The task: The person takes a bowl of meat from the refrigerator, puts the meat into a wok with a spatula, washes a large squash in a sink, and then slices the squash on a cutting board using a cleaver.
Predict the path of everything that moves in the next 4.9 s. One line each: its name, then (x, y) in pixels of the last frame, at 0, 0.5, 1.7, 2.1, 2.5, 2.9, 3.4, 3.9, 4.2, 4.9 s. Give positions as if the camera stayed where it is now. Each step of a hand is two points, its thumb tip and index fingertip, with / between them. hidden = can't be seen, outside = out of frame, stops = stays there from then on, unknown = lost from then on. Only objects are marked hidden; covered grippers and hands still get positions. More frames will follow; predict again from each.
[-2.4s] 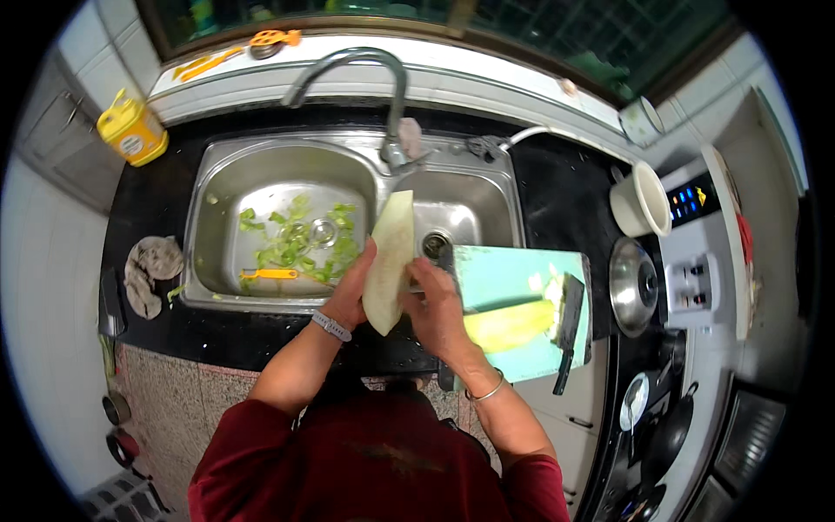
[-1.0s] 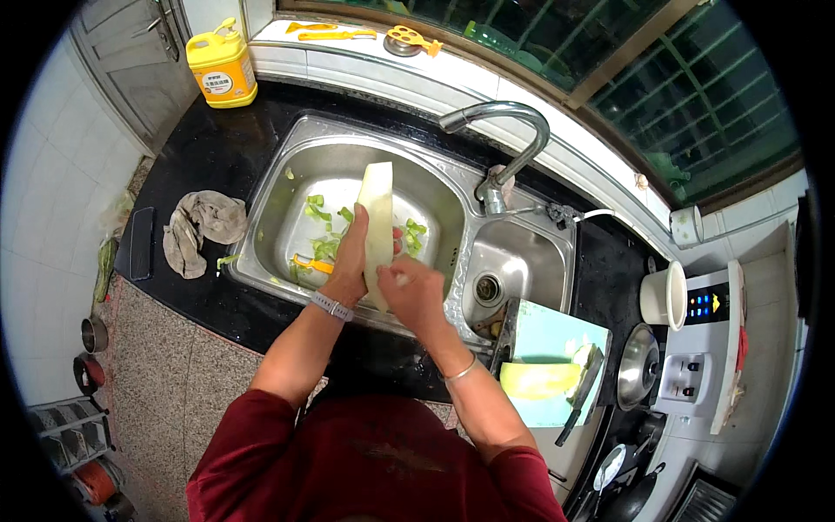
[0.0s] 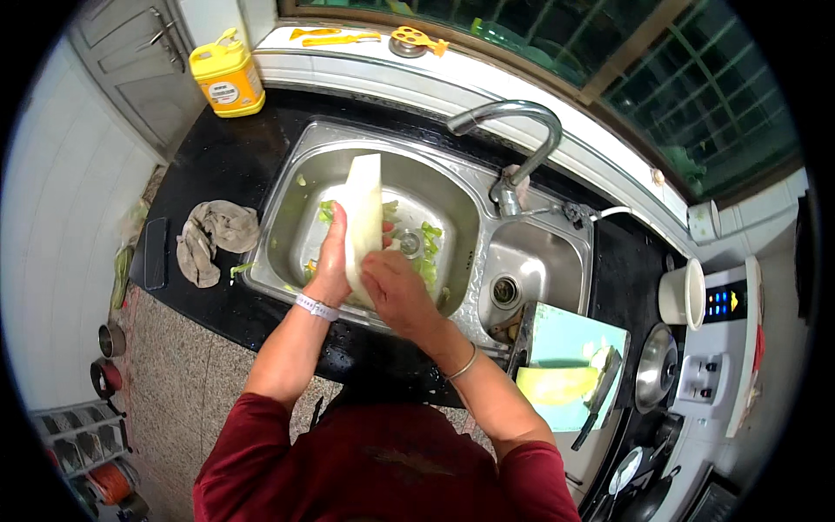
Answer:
peeled pale squash wedge: (363, 230) (386, 222) (549, 345) stops
long square-ended peeled squash wedge: (557, 380) (557, 380) (564, 372) (560, 372) (577, 345) (527, 325) (434, 303) (390, 276) (393, 273) (393, 265)
left hand: (332, 202)/(379, 208) (375, 237)/(381, 202) (539, 391)/(540, 357) (539, 389)/(545, 353) (571, 342)/(568, 325) (513, 296)/(523, 295) (412, 274)/(425, 259) (368, 246)/(384, 235) (374, 243)/(394, 239) (388, 229)/(403, 232)
right hand: (365, 278)/(362, 266) (474, 332)/(464, 321) (573, 377)/(577, 351) (555, 396)/(569, 379) (553, 392)/(569, 372) (573, 324)/(586, 306) (435, 253)/(442, 237) (381, 242)/(385, 226) (384, 250)/(386, 242) (390, 261)/(392, 258)

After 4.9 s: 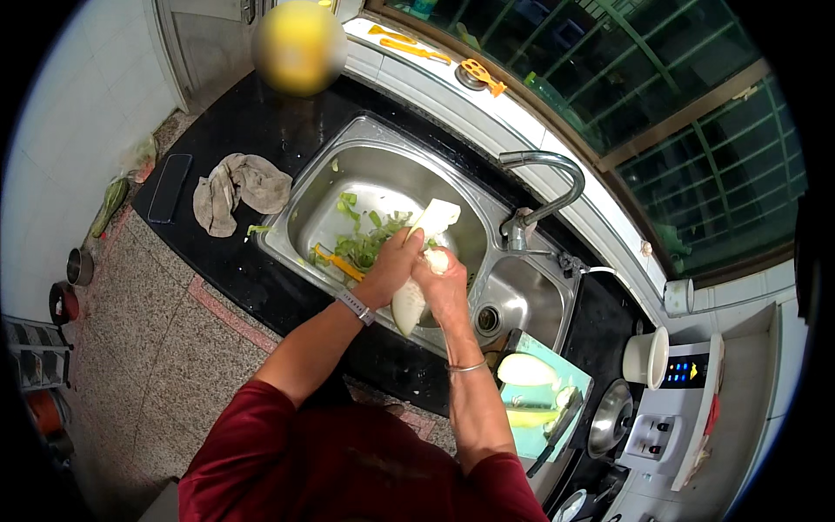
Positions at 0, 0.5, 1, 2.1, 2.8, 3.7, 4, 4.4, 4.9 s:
long square-ended peeled squash wedge: (419, 264) (413, 252) (423, 241) (403, 211) (420, 237) (409, 254) (395, 245) (395, 246) (478, 300)
left hand: (418, 232)/(427, 239) (408, 219)/(414, 223) (418, 211)/(426, 218) (389, 209)/(409, 224) (397, 234)/(419, 253) (394, 233)/(416, 247) (385, 220)/(409, 232) (387, 218)/(390, 221) (486, 302)/(486, 284)
right hand: (414, 260)/(415, 258) (409, 266)/(427, 250) (442, 255)/(463, 247) (441, 251)/(450, 244) (446, 227)/(463, 211) (413, 274)/(408, 257) (433, 305)/(423, 285) (413, 302)/(409, 289) (509, 410)/(513, 392)

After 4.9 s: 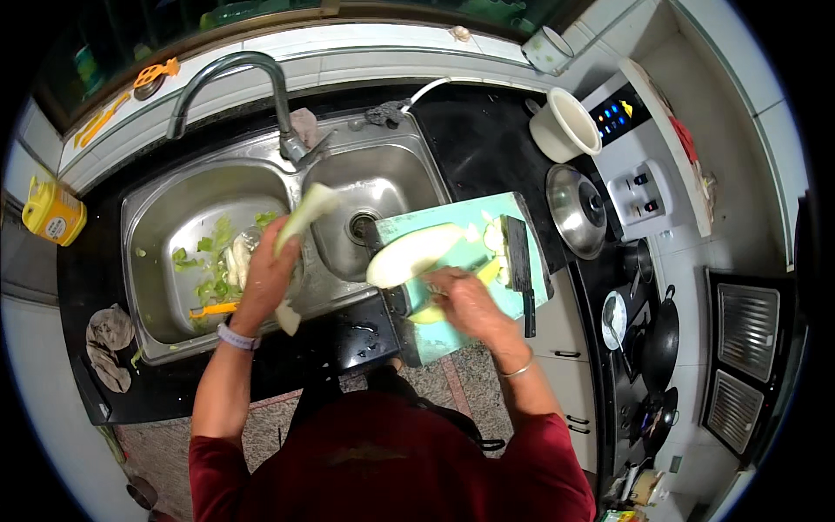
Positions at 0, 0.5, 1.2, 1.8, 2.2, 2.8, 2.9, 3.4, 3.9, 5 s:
long square-ended peeled squash wedge: (286, 248) (433, 243) (437, 262) stops
tapered peeled squash wedge: (450, 298) (464, 306) (502, 323) (490, 333) (378, 342) (224, 335) (208, 336) (199, 312) (184, 292) (176, 308)
left hand: (295, 241)/(290, 222) (444, 255)/(443, 224) (469, 302)/(475, 269) (413, 322)/(419, 299) (301, 292)/(298, 280) (218, 297)/(246, 277) (210, 297)/(235, 274) (198, 278)/(215, 256) (186, 262)/(208, 245) (165, 287)/(195, 267)
right hand: (438, 302)/(424, 284) (477, 297)/(470, 289) (507, 320)/(510, 309) (496, 326)/(507, 315) (420, 308)/(414, 307) (256, 275)/(239, 268) (229, 284)/(218, 274) (201, 284)/(204, 275) (209, 297)/(213, 283) (227, 234)/(219, 219)

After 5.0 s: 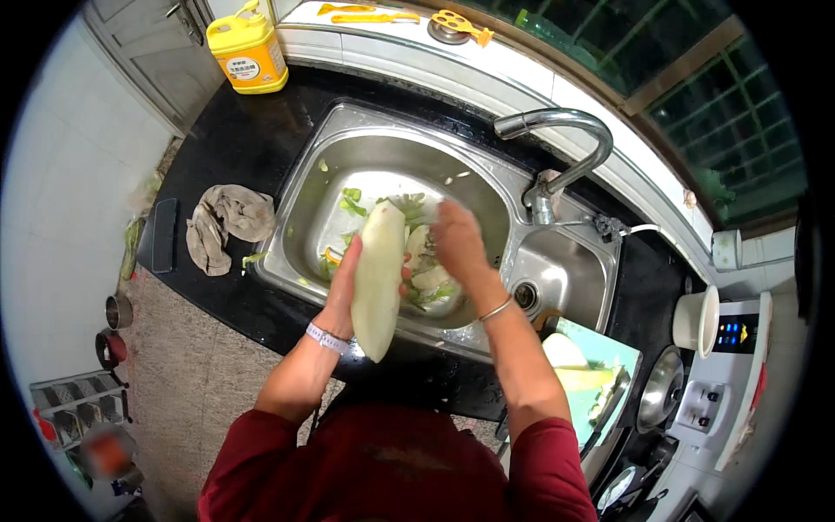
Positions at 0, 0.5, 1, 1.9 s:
tapered peeled squash wedge: (378, 281) (362, 283) (373, 287) (491, 343)
left hand: (355, 235)/(396, 239) (345, 237)/(379, 247) (375, 249)/(389, 261) (504, 296)/(520, 315)
right hand: (436, 229)/(436, 209) (412, 258)/(408, 234) (534, 412)/(556, 406) (558, 405)/(576, 395)

